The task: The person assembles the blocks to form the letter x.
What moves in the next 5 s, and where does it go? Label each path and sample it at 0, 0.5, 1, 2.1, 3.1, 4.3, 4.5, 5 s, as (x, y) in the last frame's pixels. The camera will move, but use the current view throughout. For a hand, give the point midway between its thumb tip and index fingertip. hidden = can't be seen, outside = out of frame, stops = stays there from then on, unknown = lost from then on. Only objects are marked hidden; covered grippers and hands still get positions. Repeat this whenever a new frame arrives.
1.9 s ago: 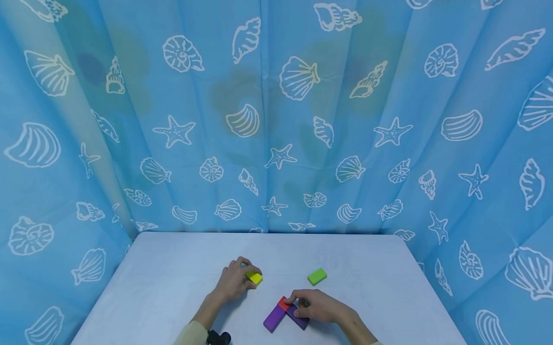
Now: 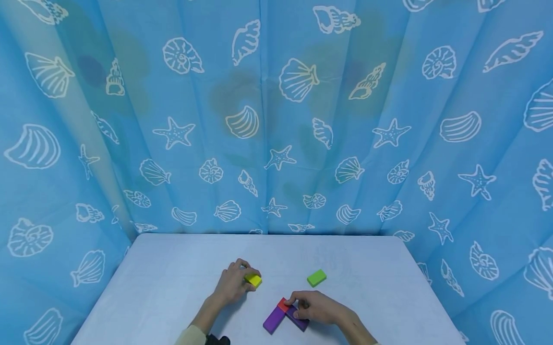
yellow block: (254, 280) (254, 279) (255, 280) (258, 283) (261, 285) (265, 289) stops
left hand: (263, 277) (263, 277) (264, 277) (266, 279) (270, 282) (275, 286) stops

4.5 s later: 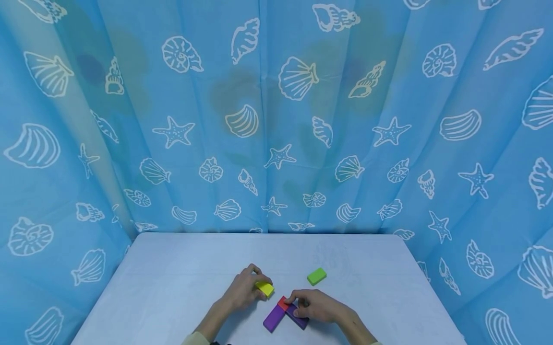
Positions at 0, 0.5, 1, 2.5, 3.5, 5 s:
left hand: (275, 285) (277, 286) (279, 287) (284, 291) (278, 282) (285, 300)

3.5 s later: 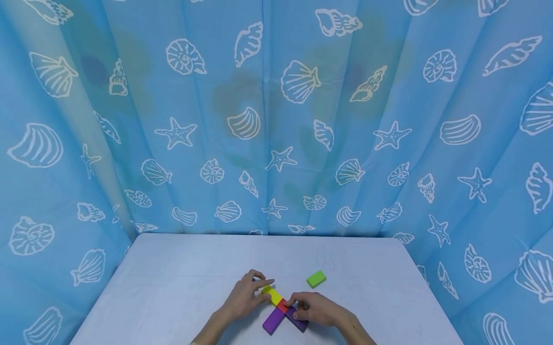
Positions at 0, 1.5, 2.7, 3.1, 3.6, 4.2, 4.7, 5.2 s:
left hand: (278, 284) (285, 302) stops
right hand: (293, 305) (293, 306) (292, 305) (293, 303) (303, 287) (316, 276) stops

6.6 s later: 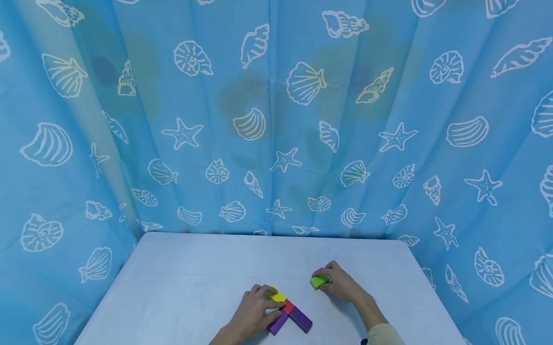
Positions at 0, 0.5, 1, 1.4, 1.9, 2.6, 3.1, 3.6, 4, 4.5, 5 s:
green block: (319, 281) (318, 282) (315, 284) (314, 284) (312, 285) (308, 287) (307, 287) (305, 289) (303, 291) stops
right hand: (319, 277) (318, 279) (315, 280) (313, 281) (311, 282) (309, 284) (307, 285) (305, 285) (303, 287) stops

